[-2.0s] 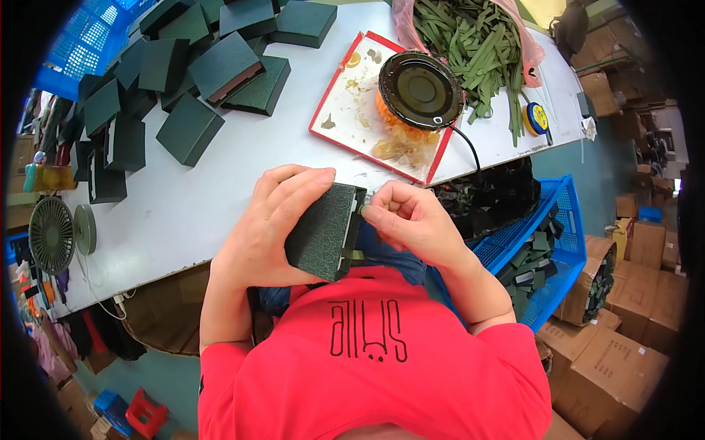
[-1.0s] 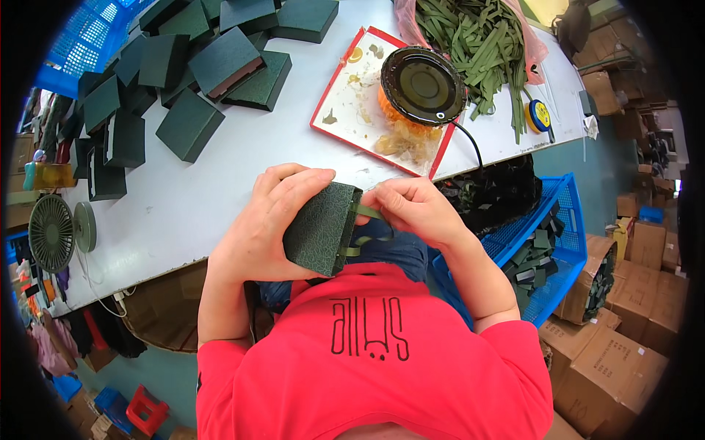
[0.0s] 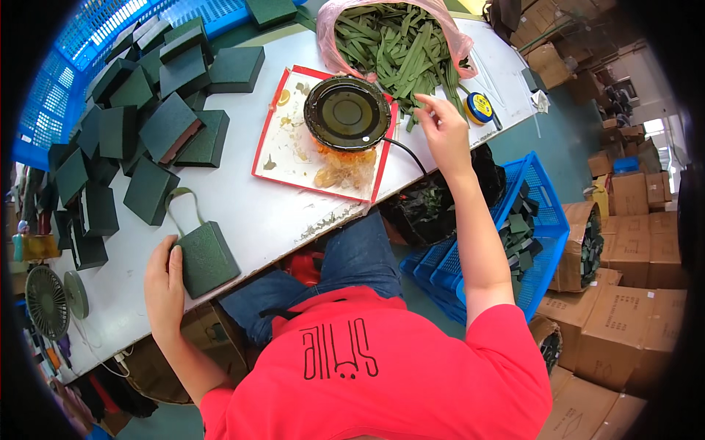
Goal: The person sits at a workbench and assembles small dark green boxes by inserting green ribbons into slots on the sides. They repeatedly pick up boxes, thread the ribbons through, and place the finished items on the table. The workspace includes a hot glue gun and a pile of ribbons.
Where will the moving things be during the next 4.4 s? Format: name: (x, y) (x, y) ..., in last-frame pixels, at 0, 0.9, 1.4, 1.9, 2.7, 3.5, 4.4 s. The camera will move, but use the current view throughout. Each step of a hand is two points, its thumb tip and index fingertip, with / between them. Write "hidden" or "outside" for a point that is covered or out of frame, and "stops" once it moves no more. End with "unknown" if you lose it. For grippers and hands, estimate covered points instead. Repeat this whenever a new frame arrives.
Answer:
small dark green box: (206, 260) (223, 235) (241, 237) (239, 238) (263, 258) (263, 261) (247, 259)
green ribbon strip: (180, 192) (221, 229) (249, 250) (245, 249) (260, 281) (263, 287) (247, 289)
green ribbon strip: hidden (409, 166) (375, 186) (376, 167) (293, 278) (294, 275) (325, 240)
left hand: (176, 251)/(172, 237) (232, 271)/(224, 268) (251, 262)/(242, 206) (251, 263)/(226, 201) (276, 286)/(266, 209) (275, 284)/(266, 217) (262, 290)/(238, 219)
right hand: (419, 111)/(420, 101) (413, 174)/(404, 161) (379, 150)/(376, 160) (380, 149)/(381, 159) (291, 274)/(308, 278) (296, 250)/(297, 263) (389, 198)/(371, 190)

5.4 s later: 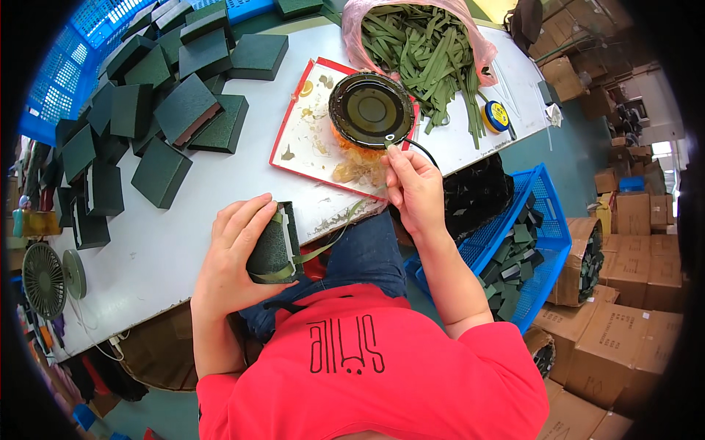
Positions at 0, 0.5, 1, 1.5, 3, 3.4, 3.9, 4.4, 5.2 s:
small dark green box: (274, 244) (269, 245) (276, 264) (278, 270) (277, 250) (256, 243) (151, 286) (134, 311) (134, 311)
small dark green box: (161, 173) (161, 173) (161, 173) (161, 173) (161, 173) (161, 173) (161, 173) (161, 173) (192, 210)
green ribbon strip: (273, 275) (269, 275) (270, 293) (272, 301) (284, 283) (258, 277) (174, 297) (132, 305) (132, 305)
green ribbon strip: (345, 227) (353, 233) (342, 291) (346, 296) (321, 238) (340, 234) (158, 225) (127, 243) (127, 243)
left hand: (281, 279)/(275, 205) (279, 275)/(271, 207) (290, 290)/(288, 214) (289, 295)/(291, 224) (288, 275)/(279, 199) (270, 278)/(248, 198) (163, 298)/(134, 260) (169, 204)/(135, 177) (180, 217)/(153, 190)
right hand: (395, 149)/(384, 162) (397, 156)/(391, 170) (315, 236)/(324, 251) (312, 239)/(322, 251) (332, 247)/(330, 245) (377, 201)/(369, 211) (438, 112)/(440, 103) (426, 89)/(425, 87) (433, 113)/(441, 109)

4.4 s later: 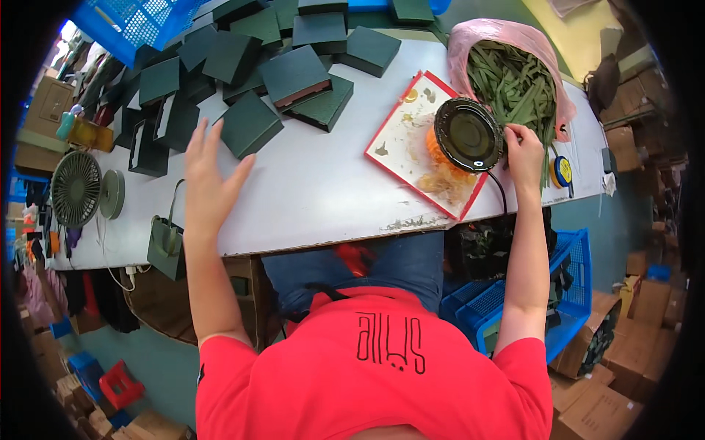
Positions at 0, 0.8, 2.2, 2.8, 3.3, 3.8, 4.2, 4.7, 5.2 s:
small dark green box: (250, 124) (274, 172) (319, 189) (354, 210) (362, 228) (367, 230) (373, 212) (343, 221) (347, 221)
green ribbon strip: hidden (507, 157) (471, 194) (409, 244) (376, 259) (380, 260) (398, 237) (416, 232) (428, 236)
left hand: (247, 160)/(220, 122) (256, 175)/(235, 141) (318, 222)/(323, 162) (352, 249)/(364, 166) (358, 264)/(383, 181) (357, 255)/(387, 190) (369, 247)/(384, 166) (336, 259)/(343, 182) (339, 257)/(351, 184)
right hand: (509, 128)/(509, 126) (511, 152)/(518, 151) (481, 171)/(476, 177) (415, 240)/(416, 243) (377, 255)/(386, 262) (379, 255)/(385, 262) (388, 262)/(371, 266) (488, 217)/(474, 199) (480, 187)/(471, 189)

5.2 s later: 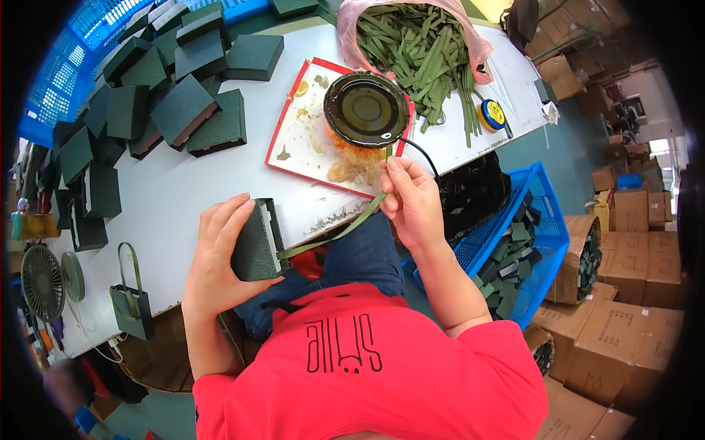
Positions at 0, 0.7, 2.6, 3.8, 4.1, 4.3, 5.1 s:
small dark green box: (259, 241) hidden (285, 253) (236, 220) (199, 240) (203, 236) (213, 236)
green ribbon strip: (350, 229) (350, 215) (315, 249) (300, 193) (209, 159) (180, 169) (214, 248)
green ribbon strip: hidden hidden hidden hidden hidden (465, 123) (393, 176)
right hand: (395, 161)/(386, 165) (389, 148)/(392, 160) (348, 195)/(350, 190) (410, 172)/(410, 163) (475, 132)/(475, 140) (463, 137)/(470, 146) (399, 166)/(395, 159)

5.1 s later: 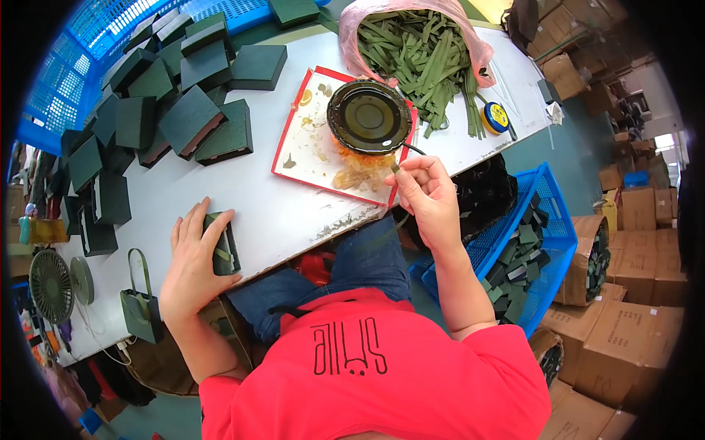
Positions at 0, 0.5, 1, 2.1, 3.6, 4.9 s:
small dark green box: (221, 243) (225, 239) (226, 241) (280, 252) (254, 250) (273, 249)
green ribbon strip: (222, 254) (226, 246) (225, 247) (279, 257) (253, 262) (272, 259)
green ribbon strip: (397, 181) (392, 190) (391, 183) (303, 273) (334, 237) (350, 229)
left hand: (233, 277)/(227, 216) (238, 270)/(226, 211) (239, 270)/(219, 202) (291, 285)/(284, 202) (275, 284)/(248, 208) (287, 283)/(272, 209)
right hand: (402, 171)/(398, 165) (399, 155)/(398, 162) (391, 153)/(395, 163) (300, 270)/(316, 272) (383, 208)/(364, 195) (388, 154)/(385, 165)

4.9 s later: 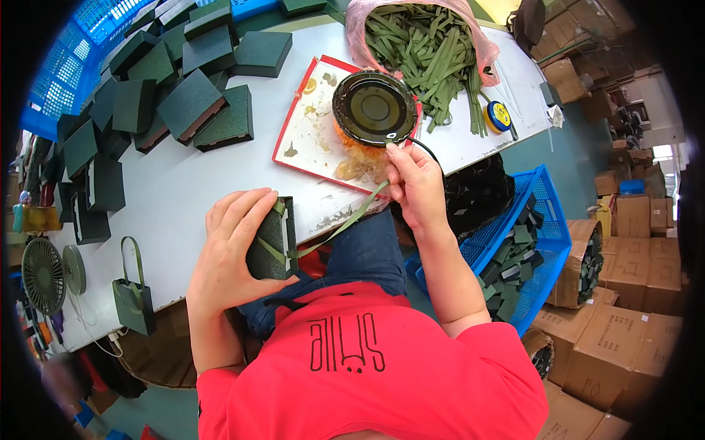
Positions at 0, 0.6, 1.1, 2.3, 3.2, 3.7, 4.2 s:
small dark green box: (272, 239) (284, 252) (287, 258) (283, 244) (272, 233) (269, 231) (263, 232)
green ribbon strip: (271, 250) (283, 261) (287, 265) (283, 251) (274, 242) (271, 239) (265, 241)
green ribbon strip: (351, 221) (344, 276) (345, 278) (324, 254) (338, 216) (334, 210) (329, 210)
left hand: (285, 274)/(273, 197) (298, 289)/(288, 197) (296, 288)/(297, 207) (295, 276)/(287, 196) (290, 266)/(272, 186) (287, 264)/(269, 184) (283, 262)/(262, 186)
right hand: (392, 146)/(389, 158) (326, 221)/(328, 228) (315, 230)/(328, 237) (320, 214)/(325, 221) (350, 221)/(360, 242) (336, 228)/(332, 236) (333, 230)/(332, 239)

